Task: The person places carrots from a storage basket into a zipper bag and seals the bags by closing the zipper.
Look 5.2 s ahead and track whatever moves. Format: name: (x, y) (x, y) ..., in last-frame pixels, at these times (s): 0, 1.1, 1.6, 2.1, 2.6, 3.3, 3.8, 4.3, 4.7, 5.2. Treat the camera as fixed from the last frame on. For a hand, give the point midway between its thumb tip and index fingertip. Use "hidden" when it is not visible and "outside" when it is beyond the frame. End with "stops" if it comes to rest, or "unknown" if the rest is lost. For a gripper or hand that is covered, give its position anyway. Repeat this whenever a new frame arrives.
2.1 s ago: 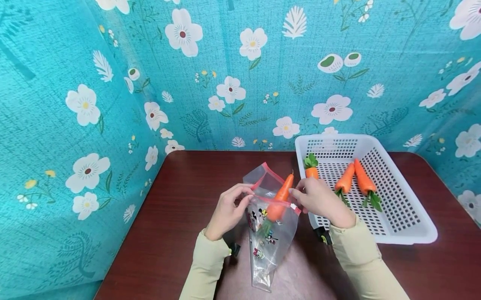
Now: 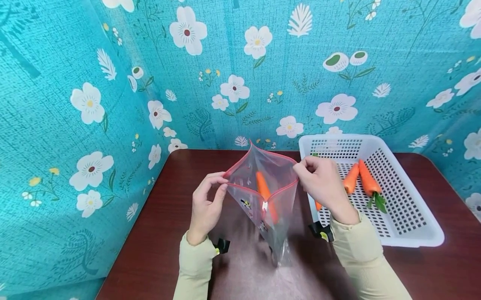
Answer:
clear zipper bag with red seal: (266, 203) (268, 212) (267, 214) stops
orange carrot with green leaves: (268, 199) (263, 217) stops
left hand: (231, 184) (244, 191) (245, 191) (245, 195) (246, 198) (248, 200) (248, 202) stops
right hand: (305, 172) (308, 188) (304, 195) (305, 194) (304, 192) (309, 181) (324, 164) (330, 157) (328, 158) (322, 165)

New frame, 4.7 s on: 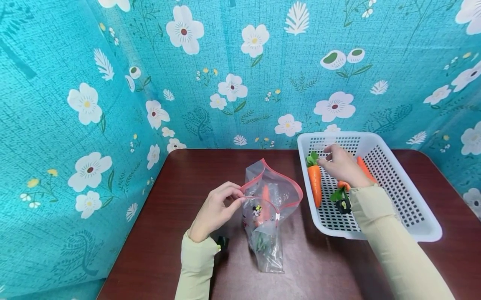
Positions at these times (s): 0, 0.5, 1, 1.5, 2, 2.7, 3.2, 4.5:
right hand: (327, 156) (320, 163) (318, 164) (317, 166) (316, 168) (315, 173) stops

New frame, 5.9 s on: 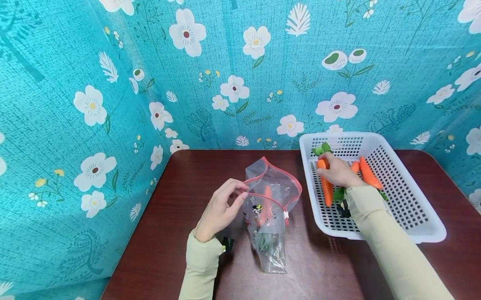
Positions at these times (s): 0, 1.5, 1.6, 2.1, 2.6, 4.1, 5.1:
orange carrot with green leaves: (325, 178) (323, 170) (322, 168) (318, 162) (311, 158) (285, 165) (277, 176)
right hand: (323, 164) (326, 154) (326, 153) (323, 146) (314, 142) (286, 153) (277, 166)

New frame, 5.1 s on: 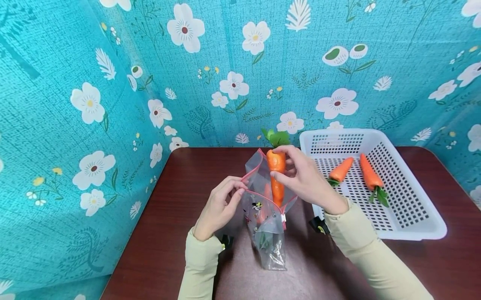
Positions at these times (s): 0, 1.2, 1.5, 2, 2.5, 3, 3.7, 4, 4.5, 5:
orange carrot with green leaves: (264, 212) (264, 212) (267, 207) (268, 213) (277, 209) (275, 213) (270, 213) (267, 210) stops
orange carrot with green leaves: (277, 173) (254, 204) (255, 205) (263, 195) (265, 188) (264, 191) (259, 193) (259, 191) (260, 192) (258, 201)
left hand: (250, 191) (244, 190) (244, 189) (240, 186) (239, 185) (240, 185) (244, 185) (242, 184) (243, 185) (245, 187)
right hand: (277, 164) (280, 167) (287, 172) (294, 165) (289, 160) (279, 167) (287, 167) (290, 164) (295, 162) (295, 172)

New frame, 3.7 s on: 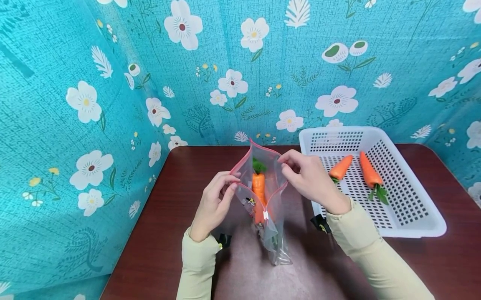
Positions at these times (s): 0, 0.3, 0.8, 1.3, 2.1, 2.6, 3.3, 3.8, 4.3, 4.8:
orange carrot with green leaves: (259, 192) (258, 190) (260, 191) (257, 200) stops
right hand: (286, 166) (289, 163) (294, 161) (294, 170) (299, 175) (300, 175) (305, 169) (320, 157) (332, 159) (337, 164)

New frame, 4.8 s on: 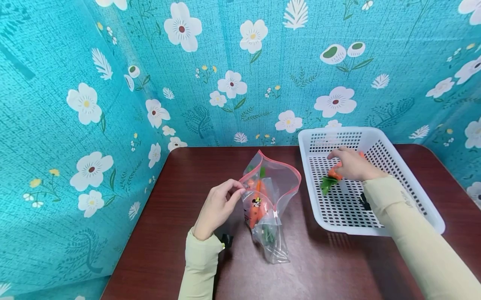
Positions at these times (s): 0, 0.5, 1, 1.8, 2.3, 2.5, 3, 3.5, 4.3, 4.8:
orange carrot with green leaves: (336, 172) (336, 171) (335, 173) (334, 175) (333, 176) (333, 176) (333, 176) (334, 175) (333, 166) (331, 163)
right hand: (336, 164) (341, 173) (340, 173) (337, 175) (338, 176) (338, 177) (337, 178) (337, 177) (332, 167) (330, 161)

